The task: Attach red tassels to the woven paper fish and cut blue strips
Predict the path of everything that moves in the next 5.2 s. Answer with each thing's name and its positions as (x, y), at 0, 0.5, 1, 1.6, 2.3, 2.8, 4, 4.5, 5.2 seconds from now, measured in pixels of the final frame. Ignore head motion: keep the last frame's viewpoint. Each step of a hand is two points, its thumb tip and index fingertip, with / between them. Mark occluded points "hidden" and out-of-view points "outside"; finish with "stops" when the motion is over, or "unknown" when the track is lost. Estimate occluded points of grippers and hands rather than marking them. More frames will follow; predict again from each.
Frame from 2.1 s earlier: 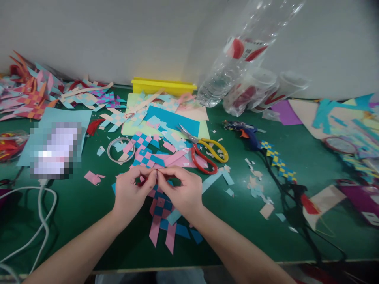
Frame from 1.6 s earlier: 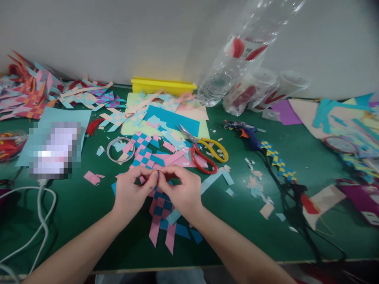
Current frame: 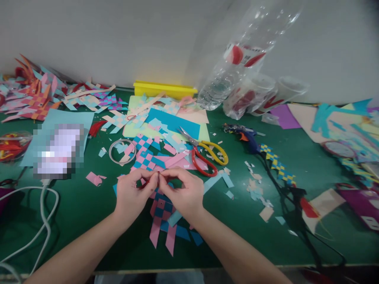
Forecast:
red tassel: hidden hidden (160, 176) (157, 175) (153, 181) (152, 180) (154, 169) (157, 169) (154, 171)
left hand: (154, 175)/(158, 179) (156, 175)/(159, 181) (156, 174)/(159, 179) (158, 169)/(159, 178) (156, 167)/(160, 167) (156, 166)/(160, 165) (155, 165)/(155, 163) (156, 167)/(157, 166) (158, 166)/(156, 176)
right hand: (161, 175)/(160, 178) (162, 175)/(160, 179) (163, 177)/(162, 180) (164, 178)/(164, 178) (161, 180)/(166, 179) (168, 165)/(170, 164) (166, 166)/(162, 168) (162, 169)/(159, 169) (160, 175)/(157, 173)

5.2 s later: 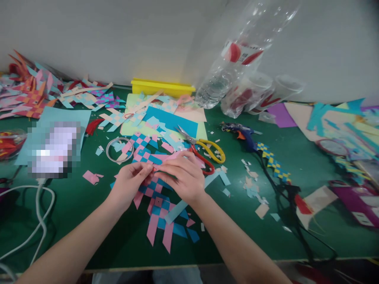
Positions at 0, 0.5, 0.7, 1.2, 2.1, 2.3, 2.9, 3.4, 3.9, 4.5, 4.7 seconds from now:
red tassel: (151, 170) (143, 168) (141, 167) (133, 169) (116, 159) (115, 160) (115, 160) (120, 163) (120, 164) (109, 162) (107, 161)
long light blue paper strip: (184, 204) (184, 204) (184, 204) (184, 204) (201, 191) (202, 190) (235, 175) (219, 160) stops
left hand: (155, 164)/(153, 175) (150, 161)/(148, 172) (147, 159)/(147, 167) (141, 156)/(139, 151) (118, 143)/(116, 142) (116, 143)/(114, 143) (117, 144)/(116, 143) (123, 146)/(120, 148) (123, 148)/(121, 150) (108, 144)/(106, 146) (106, 143)/(103, 145)
right hand: (157, 174)/(154, 172) (165, 170)/(160, 160) (168, 163)/(162, 159) (185, 198)/(177, 187) (208, 190)/(207, 185) (218, 190)/(217, 185) (229, 161)/(230, 161) (150, 143)/(147, 136) (138, 142)/(138, 131) (142, 139)/(141, 137) (146, 133)/(145, 132)

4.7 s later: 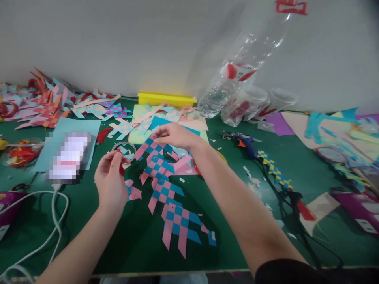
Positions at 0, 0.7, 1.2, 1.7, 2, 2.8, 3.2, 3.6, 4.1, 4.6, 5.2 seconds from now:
red tassel: (121, 168) (128, 165) (159, 170) (165, 178) (173, 173) (197, 214) (191, 210) (188, 208) (192, 193) (184, 204) (169, 190)
pink and blue woven paper fish: (163, 189) (153, 162) (156, 154) (156, 154) (156, 155) (155, 158) (155, 158) (155, 157) (155, 157) (157, 152) (157, 150)
left hand: (121, 152)/(118, 153) (130, 152)/(126, 150) (159, 172)/(157, 168) (163, 177)/(167, 173) (166, 185)/(163, 183) (154, 207)/(159, 194) (157, 205)/(160, 191) (153, 197)/(160, 190) (156, 191)/(158, 192) (162, 183)/(165, 184) (163, 184)/(168, 184)
right hand: (155, 142)/(154, 140) (153, 130)/(150, 117) (164, 174)/(160, 172) (168, 172)/(166, 169) (174, 168)/(173, 167) (183, 198)/(183, 201) (180, 193)/(184, 199) (179, 192)/(181, 196) (183, 193)/(180, 192) (178, 200)/(173, 202) (172, 195)/(169, 192)

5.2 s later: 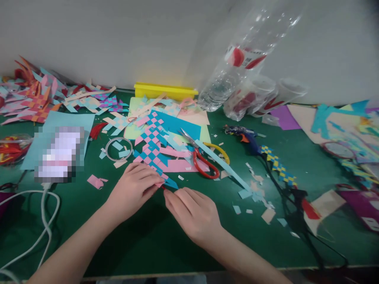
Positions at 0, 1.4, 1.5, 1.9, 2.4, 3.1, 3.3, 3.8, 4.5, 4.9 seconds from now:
red tassel: (165, 189) (163, 196) (163, 197) (168, 209) (169, 198) (139, 161) (135, 156) (138, 159) stops
long light blue paper strip: (223, 163) (223, 163) (223, 163) (223, 163) (223, 163) (223, 163) (201, 144) (239, 175) stops
left hand: (159, 184)/(164, 184) (160, 187)/(165, 188) (160, 187)/(164, 188) (161, 187)/(163, 186) (159, 183)/(161, 183) (149, 166)/(145, 173) (147, 164)/(144, 170) (150, 170)/(146, 173) (149, 169)/(146, 172) (150, 170)/(146, 176)
right hand: (169, 195)/(165, 192) (166, 202)/(163, 200) (164, 206)/(162, 201) (171, 230)/(167, 209) (221, 169)/(212, 163) (181, 138)/(179, 137) (194, 139)/(189, 139) (216, 134)/(210, 133) (177, 138)/(179, 139) (177, 141)/(177, 141)

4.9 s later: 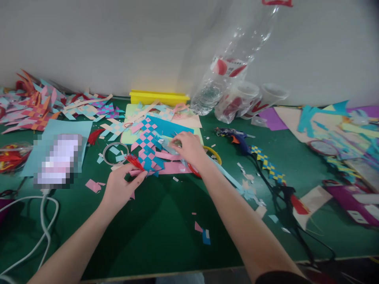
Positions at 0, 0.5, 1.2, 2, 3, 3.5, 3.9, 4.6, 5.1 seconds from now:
red tassel: (134, 163) (136, 163) (137, 164) (135, 163) (139, 167) (142, 172) (142, 172) (140, 169) (141, 168)
left hand: (145, 172)/(142, 178) (147, 174)/(144, 177) (148, 175)/(146, 177) (146, 173)/(141, 180) (147, 178)/(146, 181) (151, 184)/(150, 186) (152, 185)/(151, 186) (148, 175)/(143, 187) (149, 178)/(142, 190)
right hand: (172, 144)/(172, 145) (173, 141)/(172, 144) (169, 135)/(165, 136) (161, 139)/(164, 141) (149, 181)/(153, 183) (156, 180)/(155, 186) (156, 177)/(155, 184) (153, 178)/(154, 185) (153, 179)/(153, 183)

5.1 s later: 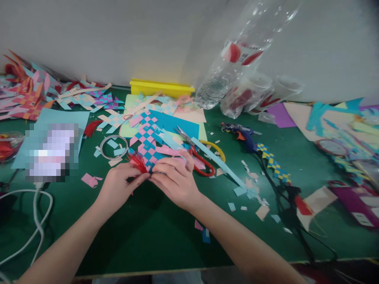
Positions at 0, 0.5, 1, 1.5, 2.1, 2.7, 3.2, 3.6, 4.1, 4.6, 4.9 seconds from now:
red tassel: (139, 163) (141, 165) (143, 169) stops
left hand: (148, 174)/(140, 187) (149, 177)/(142, 189) (151, 187)/(151, 185) (148, 183)/(150, 185) (150, 181)/(150, 184) (150, 181)/(149, 186) (150, 181)/(148, 186) (149, 180)/(149, 185) (154, 184)/(148, 180) (154, 183)/(149, 182) (155, 184)/(148, 183)
right hand: (152, 175)/(152, 180) (149, 176)/(151, 161) (151, 181)/(155, 182) (152, 184)/(155, 184) (156, 181)/(157, 185) (157, 181)/(159, 187) (156, 183)/(158, 187) (156, 182)/(158, 188) (156, 180)/(158, 183) stops

